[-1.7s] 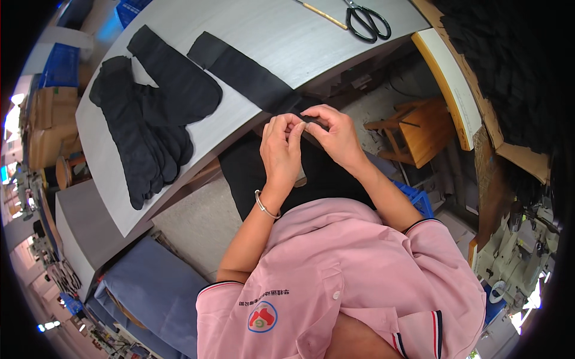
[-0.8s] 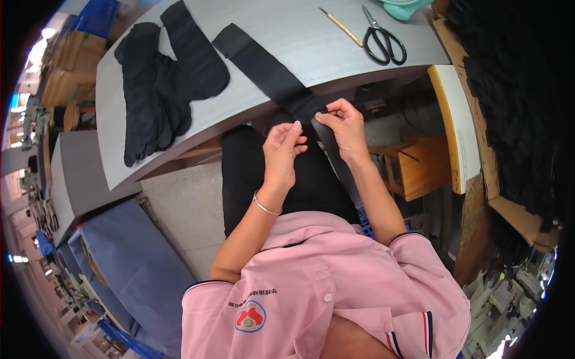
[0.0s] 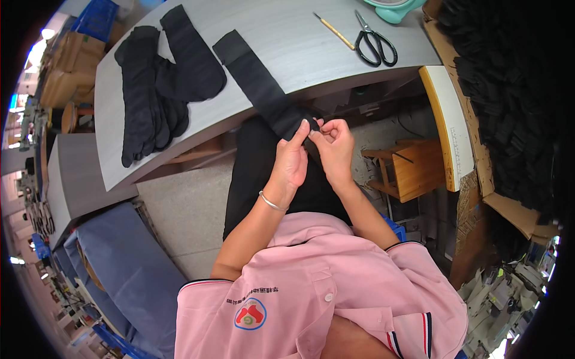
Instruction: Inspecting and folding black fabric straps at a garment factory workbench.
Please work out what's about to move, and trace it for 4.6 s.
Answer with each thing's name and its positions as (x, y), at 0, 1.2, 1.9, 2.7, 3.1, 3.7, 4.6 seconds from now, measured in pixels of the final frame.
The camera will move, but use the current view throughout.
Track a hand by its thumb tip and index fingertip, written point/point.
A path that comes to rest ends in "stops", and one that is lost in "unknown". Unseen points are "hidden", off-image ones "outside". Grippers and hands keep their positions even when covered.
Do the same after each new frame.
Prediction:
black fabric sock: (262, 88) (254, 74) (253, 73) (244, 79) (241, 81) (244, 78) (248, 70)
flat gray turning strip: (315, 154) (350, 181) (304, 169) (289, 138) (294, 140) (339, 173) (343, 174)
left hand: (303, 123)/(312, 122) (286, 112)/(295, 114) (280, 107)/(287, 113) (275, 110)/(292, 109) (278, 112)/(292, 114) (280, 110)/(293, 113) (282, 109)/(293, 112)
right hand: (309, 133)/(322, 129) (287, 115)/(295, 118) (282, 113)/(291, 117) (292, 118)/(303, 109) (291, 155)/(289, 132) (296, 142)/(288, 117) (294, 132)/(285, 110)

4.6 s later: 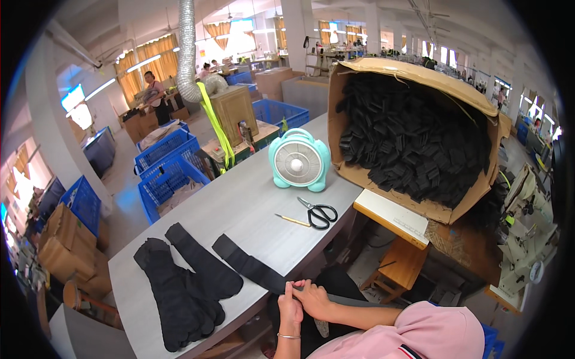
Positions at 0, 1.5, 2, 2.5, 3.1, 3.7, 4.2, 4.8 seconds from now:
black fabric sock: (252, 267) (261, 272) (260, 274) (256, 277) (259, 276) (263, 278) stops
flat gray turning strip: (349, 301) (351, 308) (347, 310) (349, 306) (339, 301) (307, 296) (343, 300) (310, 299)
left hand: (286, 284)/(294, 283) (286, 283)/(297, 284) (281, 284)/(294, 284) (271, 283)/(286, 280) (281, 285)/(292, 282) stops
right hand: (301, 296)/(288, 284) (318, 306)/(301, 294) (313, 308)/(302, 299) (301, 303)/(298, 298) (298, 297)/(293, 291) (311, 305)/(299, 297) (311, 302)/(297, 294) (314, 309)/(303, 300)

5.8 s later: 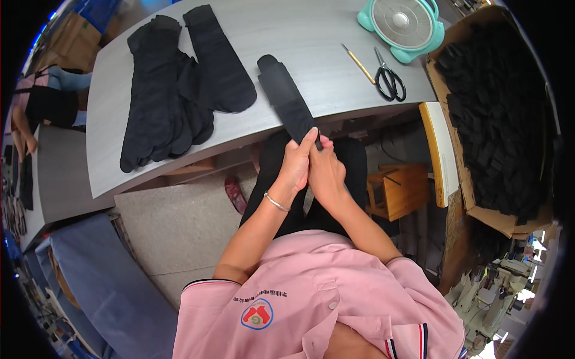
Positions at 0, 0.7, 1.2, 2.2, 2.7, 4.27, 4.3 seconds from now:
black fabric sock: (287, 101) (296, 102) (302, 101) (303, 121) (304, 120) (298, 123) (298, 125)
flat gray turning strip: (320, 146) (315, 182) (316, 175) (310, 201) (311, 198) (306, 207) (306, 208)
left hand: (311, 126)/(321, 135) (311, 124)/(317, 126) (319, 117)/(323, 123) (317, 164)/(323, 167) (280, 141)/(323, 146) (313, 161)/(320, 160) (312, 162)/(319, 161)
right hand: (311, 159)/(309, 141) (336, 114)/(332, 108) (289, 58)/(290, 68) (289, 60)/(299, 76) (290, 59)/(295, 72) (287, 57)/(297, 66) (287, 58)/(296, 65)

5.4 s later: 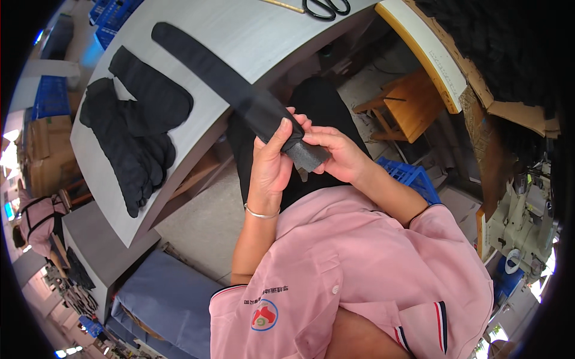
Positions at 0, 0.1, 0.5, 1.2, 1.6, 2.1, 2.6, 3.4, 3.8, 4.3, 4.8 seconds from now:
black fabric sock: (232, 87) (239, 80) (245, 100) (244, 83) (248, 98) (248, 95) (246, 97) (249, 105) (254, 99) (235, 100) (241, 109)
flat gray turning strip: (306, 156) (307, 158) (304, 161) (298, 147) (292, 163) (294, 155) (292, 157) hidden hidden hidden hidden
left hand: (285, 121)/(290, 109) (281, 120)/(290, 106) (252, 119)/(285, 108) (271, 96)/(281, 98) (281, 130)/(295, 135) (240, 128)/(283, 110) (265, 118)/(284, 123) (284, 158)/(297, 154) (284, 187)/(291, 181) (259, 152)/(259, 145) (272, 151)/(267, 145)
right hand: (305, 138)/(301, 144) (306, 136)/(301, 145) (304, 143)/(302, 153) (208, 51)/(227, 52) (208, 52)/(222, 51) (207, 52)/(222, 49) (206, 52)/(220, 50) (207, 47)/(220, 47) (208, 45)/(220, 44) (247, 107)/(259, 109) (284, 146)/(288, 149)

